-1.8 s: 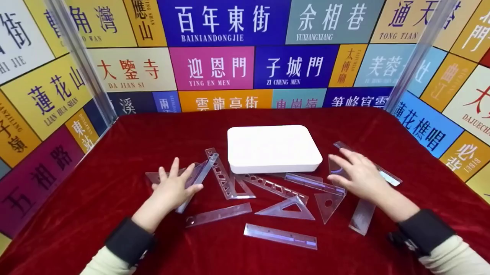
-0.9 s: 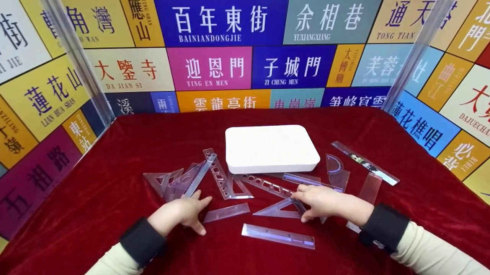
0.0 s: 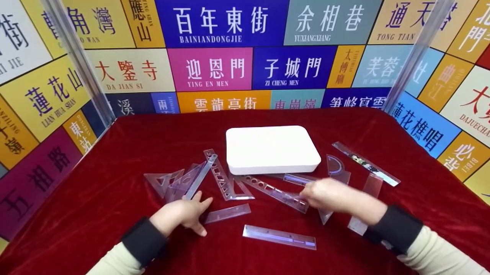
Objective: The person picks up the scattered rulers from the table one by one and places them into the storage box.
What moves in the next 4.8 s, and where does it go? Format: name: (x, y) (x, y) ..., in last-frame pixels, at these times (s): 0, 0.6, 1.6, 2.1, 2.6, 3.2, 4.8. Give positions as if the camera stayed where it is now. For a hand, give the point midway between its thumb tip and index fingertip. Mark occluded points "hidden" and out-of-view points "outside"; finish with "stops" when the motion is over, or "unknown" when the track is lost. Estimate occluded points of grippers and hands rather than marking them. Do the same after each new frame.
right hand: (309, 194) (311, 143) (345, 143) (364, 154) (354, 159) (351, 163) unknown

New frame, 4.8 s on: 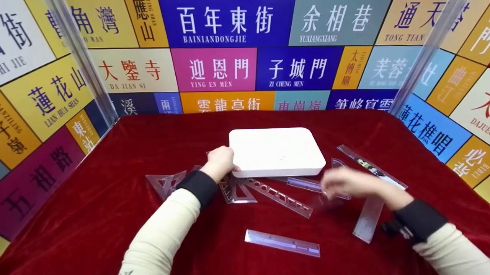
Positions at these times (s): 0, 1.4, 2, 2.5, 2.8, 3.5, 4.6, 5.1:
wide clear ruler with purple stripe: (282, 244) (282, 244) (281, 245) (283, 188) hidden hidden hidden hidden
left hand: (238, 162) (239, 160) (239, 160) (239, 161) (239, 161) (239, 162) (199, 187) (205, 189)

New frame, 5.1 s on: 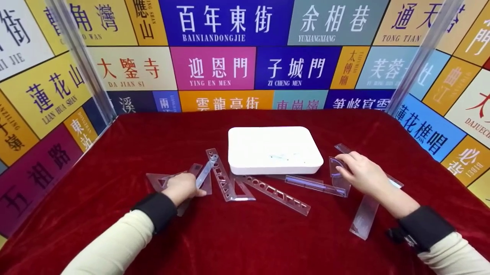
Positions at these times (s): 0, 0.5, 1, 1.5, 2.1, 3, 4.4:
clear plastic set square: (198, 182) (205, 130) hidden hidden hidden hidden hidden
steel ruler: (200, 180) (200, 180) (200, 180) (200, 180) (199, 184) (197, 172) (279, 161)
left hand: (204, 187) (208, 136) (254, 152) (212, 149) (199, 188) (196, 175) (258, 153)
right hand: (341, 161) (345, 159) (349, 164) (353, 164) (353, 163) (360, 161) (356, 172)

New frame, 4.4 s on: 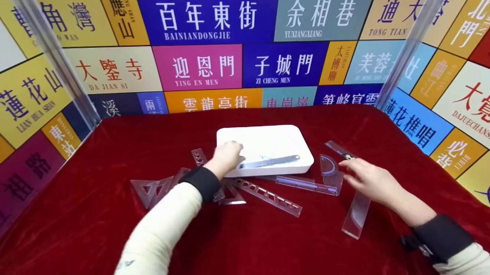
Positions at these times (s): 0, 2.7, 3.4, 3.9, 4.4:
small clear set square: (333, 181) (333, 184) (341, 182) (313, 138) hidden
left hand: (247, 154) (232, 162) stops
right hand: (346, 170) (335, 177) (341, 176) (324, 137) (277, 152)

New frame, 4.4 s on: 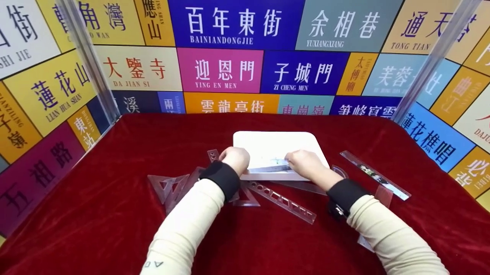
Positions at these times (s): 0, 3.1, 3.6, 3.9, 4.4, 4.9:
clear protractor: (339, 172) (325, 113) (277, 143) (271, 160) hidden hidden
right hand: (294, 158) (335, 113) (284, 134) (280, 152) (282, 145) (305, 152)

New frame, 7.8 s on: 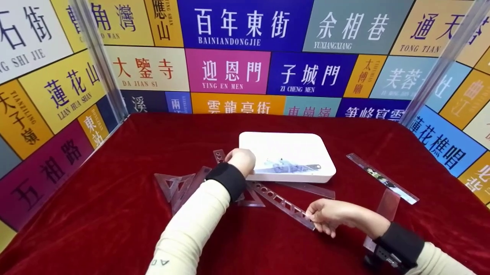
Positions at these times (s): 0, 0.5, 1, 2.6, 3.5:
clear stencil ruler with shape cutouts: (285, 205) (283, 205) (281, 204) (293, 137) (291, 162)
right hand: (315, 216) (304, 214) (303, 213) (321, 151) (307, 146)

